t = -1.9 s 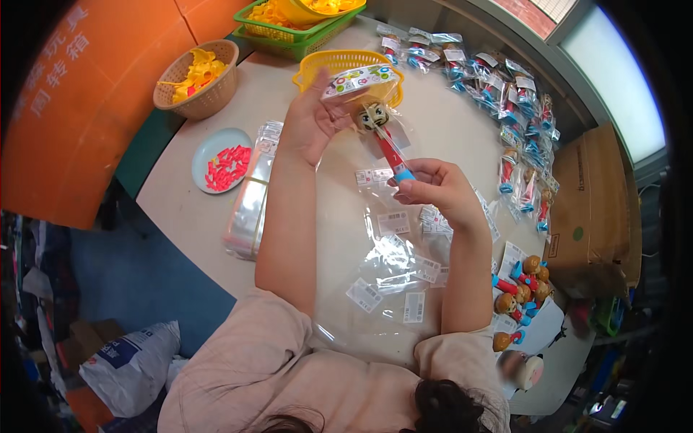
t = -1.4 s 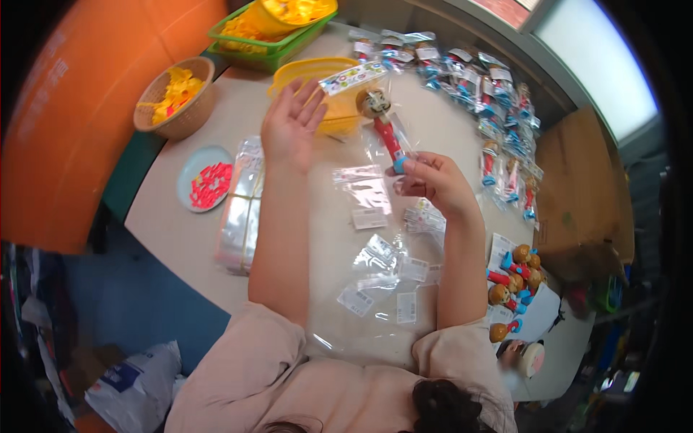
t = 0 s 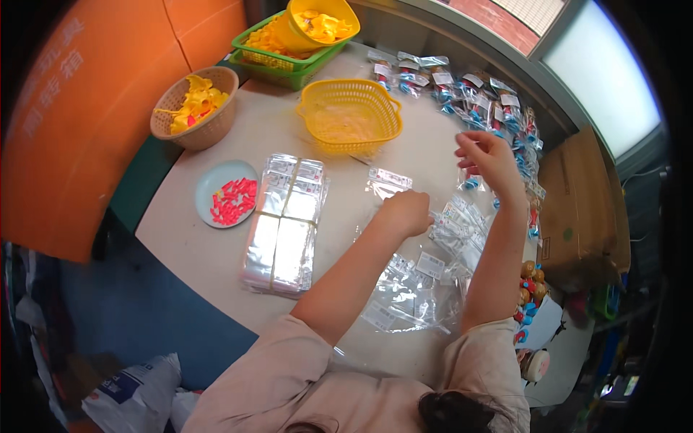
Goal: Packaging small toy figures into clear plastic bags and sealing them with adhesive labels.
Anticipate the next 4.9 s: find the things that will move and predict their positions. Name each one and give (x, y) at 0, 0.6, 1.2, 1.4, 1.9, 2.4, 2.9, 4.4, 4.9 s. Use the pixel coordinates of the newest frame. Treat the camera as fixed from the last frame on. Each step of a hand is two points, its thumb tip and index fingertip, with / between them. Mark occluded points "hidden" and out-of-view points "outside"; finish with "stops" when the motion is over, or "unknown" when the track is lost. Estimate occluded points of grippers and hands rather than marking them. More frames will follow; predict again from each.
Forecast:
toy figure with brown head, red body and blue base: (514, 309) (514, 309) (514, 309) (514, 309) (514, 309) (514, 309) (514, 309) (436, 332) (433, 330)
clear plastic bag with barcode label: hidden (432, 333) (432, 333) (432, 333) (446, 321) (432, 288) (425, 285) (400, 276) (382, 278)
left hand: (428, 223)/(418, 206) (424, 264)/(433, 216) (435, 324)/(456, 292) (431, 317)/(452, 283) (433, 323)/(442, 300) (436, 248)/(423, 227) (425, 325)/(427, 308) (422, 306)/(419, 303) (412, 299)/(408, 295)
right hand: (461, 135)/(462, 138) (585, 206)/(575, 187) (575, 242)/(558, 220) (611, 316)/(603, 291) (455, 318)/(468, 310) (431, 328)/(432, 314) (435, 311)/(426, 312) (434, 344)/(438, 332) (433, 345)/(439, 330)

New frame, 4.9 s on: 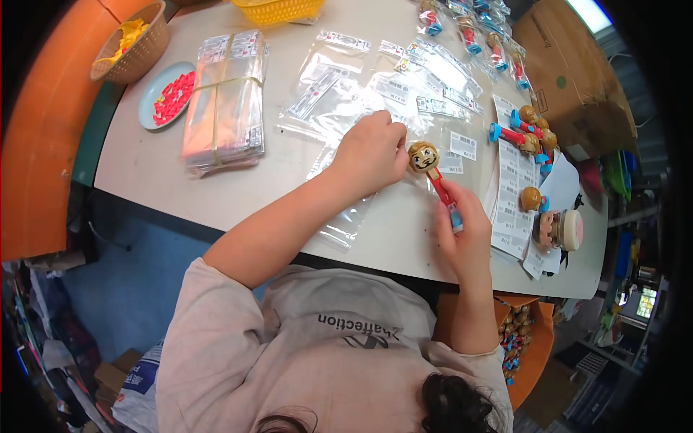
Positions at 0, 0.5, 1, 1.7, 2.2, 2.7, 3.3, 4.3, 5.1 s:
toy figure with brown head, red body and blue base: (436, 182) (440, 177) (429, 182) (428, 180) (419, 177) (409, 172) (415, 174) (427, 175) (419, 165)
clear plastic bag with barcode label: (352, 121) (361, 111) (368, 100) (373, 102) (395, 96) (391, 89) (396, 94) (393, 102) (377, 103)
left hand: (400, 151)/(394, 147) (406, 140)/(405, 135) (405, 135)/(400, 131) (405, 147)/(401, 141) (404, 145)/(401, 138) (403, 137)/(400, 132) (405, 135)/(406, 130) (409, 146)/(409, 140) (420, 153)/(418, 146)
right hand: (442, 205)/(444, 183) (448, 203)/(452, 179) (460, 196)/(442, 184) (435, 202)/(442, 194) (440, 212)/(431, 195) (417, 217)/(423, 190) (420, 211)/(433, 196) (425, 208)/(441, 191) (422, 197)/(435, 175)

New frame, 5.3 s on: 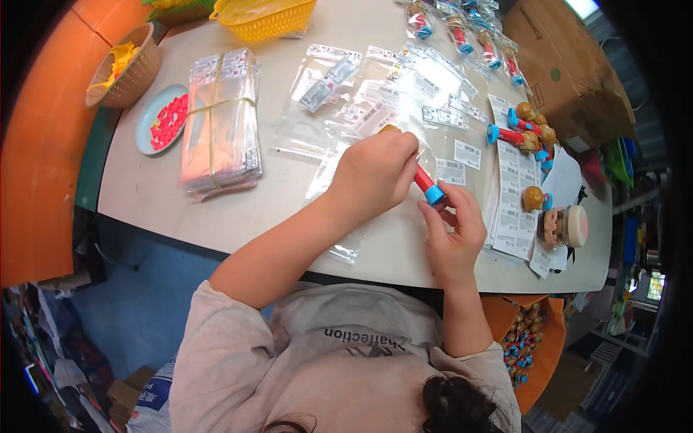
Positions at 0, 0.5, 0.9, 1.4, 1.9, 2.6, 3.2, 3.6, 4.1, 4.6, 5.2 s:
toy figure with brown head, red body and blue base: (417, 173) (394, 145) (396, 134) (412, 132) (409, 132) (410, 130) (403, 133) (411, 131) (413, 137) (415, 133) (408, 132)
clear plastic bag with barcode label: (366, 117) (377, 132) (392, 127) (414, 123) (412, 125) (410, 125) (405, 128) (412, 129) (416, 135) (416, 128) (411, 134)
thin clear adhesive backing strip: hidden hidden hidden hidden hidden hidden (418, 199) outside (322, 6) hidden hidden
left hand: (413, 160)/(411, 155) (423, 181)/(421, 175) (423, 185)/(424, 177) (417, 187)/(419, 177) (427, 203)/(429, 191) (426, 203)/(427, 193) (393, 172)/(390, 167) outside (321, 13)/(313, 6) (403, 216)/(422, 192) (394, 194)/(392, 187)
right hand: (424, 206)/(438, 183) (430, 198)/(441, 180) (423, 188)/(427, 164) (423, 185)/(427, 172) (442, 191)/(426, 195) (442, 187)/(428, 189) (445, 181)/(434, 184) (444, 180)/(434, 186) (441, 191)/(429, 198) (449, 183)/(435, 186) (454, 205)/(452, 176)

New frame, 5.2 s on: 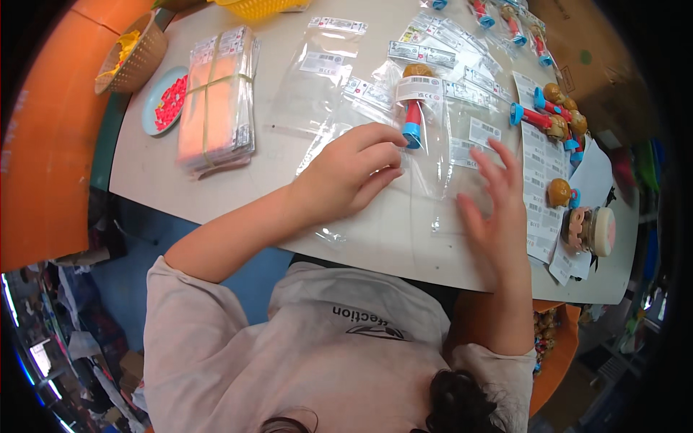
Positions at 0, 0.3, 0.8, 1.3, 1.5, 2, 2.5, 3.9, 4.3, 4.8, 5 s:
toy figure with brown head, red body and blue base: (415, 106) (417, 110) (415, 117) (415, 124) (414, 125) (414, 125) (417, 123) (409, 133) (408, 137) (411, 143) (410, 144)
clear plastic bag with barcode label: (418, 108) (420, 110) (417, 114) (417, 120) (416, 120) (417, 120) (420, 119) (411, 127) (409, 132) (412, 136) (411, 138)
left hand: (397, 175)/(395, 167) (388, 175)/(388, 168) (375, 182)/(375, 173) (373, 194)/(376, 189) (374, 195)/(378, 186) (385, 176)/(394, 163) (376, 189)/(401, 173) (383, 191)/(382, 193) (387, 199)/(383, 194) (396, 175)/(390, 160) (400, 181)/(394, 170)
right hand: (469, 192)/(467, 159) (455, 188)/(442, 175) (450, 197)/(449, 189) (452, 197)/(449, 189) (457, 201)/(453, 193) (455, 201)/(450, 192) (456, 199)/(453, 191) (456, 186)/(455, 189) (451, 189)/(449, 172) stops

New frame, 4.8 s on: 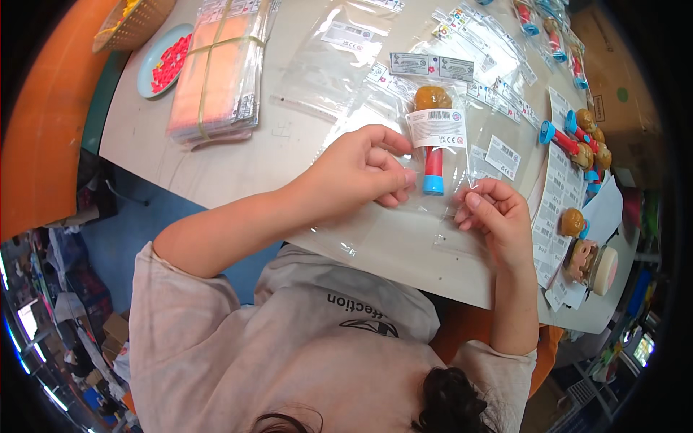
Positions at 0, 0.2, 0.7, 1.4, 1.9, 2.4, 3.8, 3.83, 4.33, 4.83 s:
toy figure with brown head, red body and blue base: (433, 140) (432, 142) (439, 139) (433, 129) (433, 131) (434, 133) (493, 254) (492, 244) outside outside
clear plastic bag with barcode label: (435, 133) (434, 135) (443, 132) (435, 123) (437, 125) (443, 126) (463, 150) (463, 148) outside outside
left hand: (414, 174)/(407, 154) (417, 181)/(410, 166) (411, 177)/(412, 167) (412, 193)/(418, 177) (409, 186)/(407, 178) (403, 184)/(399, 179) (451, 136)/(401, 80) (451, 138)/(399, 82) outside outside
right hand: (471, 197)/(466, 186) (472, 195)/(466, 183) (470, 195)/(466, 186) (471, 194)/(473, 174) (469, 193)/(467, 173) (463, 195)/(465, 183) (465, 181)/(450, 142) (465, 179)/(451, 141) (487, 203)/(504, 163) (473, 226)/(505, 178)

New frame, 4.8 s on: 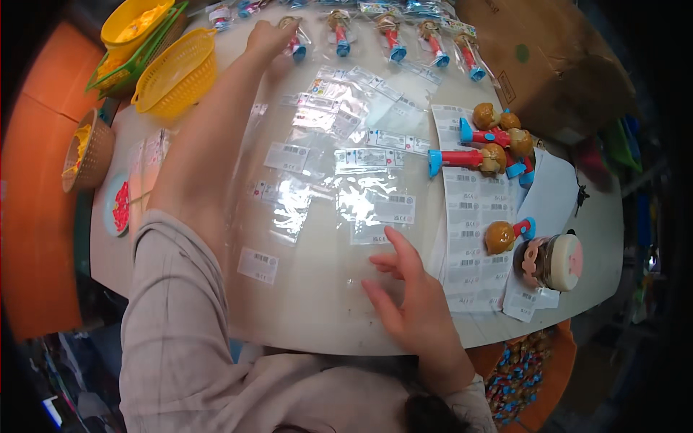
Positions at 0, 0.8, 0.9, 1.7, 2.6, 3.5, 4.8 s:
toy figure with brown head, red body and blue base: (293, 39) hidden hidden hidden (252, 72) (252, 72) hidden
clear plastic bag with barcode label: (293, 36) hidden hidden hidden (247, 74) (247, 74) hidden
clear plastic bag with barcode label: (269, 244) (280, 253) (282, 252) (284, 252) (292, 253) (290, 238) (266, 259)
toy figure with brown head, red body and blue base: (508, 235) (508, 235) (508, 235) (508, 235) (508, 235) (474, 213) (368, 295)
left hand: (294, 25)/(277, 28) (300, 277)/(273, 219) (301, 277)/(272, 219) (301, 296)/(296, 278) (305, 301)/(307, 280) (316, 280)/(316, 273) (330, 295)/(328, 291)
right hand: (369, 290)/(389, 232) (371, 253)/(370, 233) (371, 251)/(369, 233) (325, 302)/(327, 272) (320, 286)/(331, 293) (477, 236)/(482, 212) (378, 307)/(377, 295)

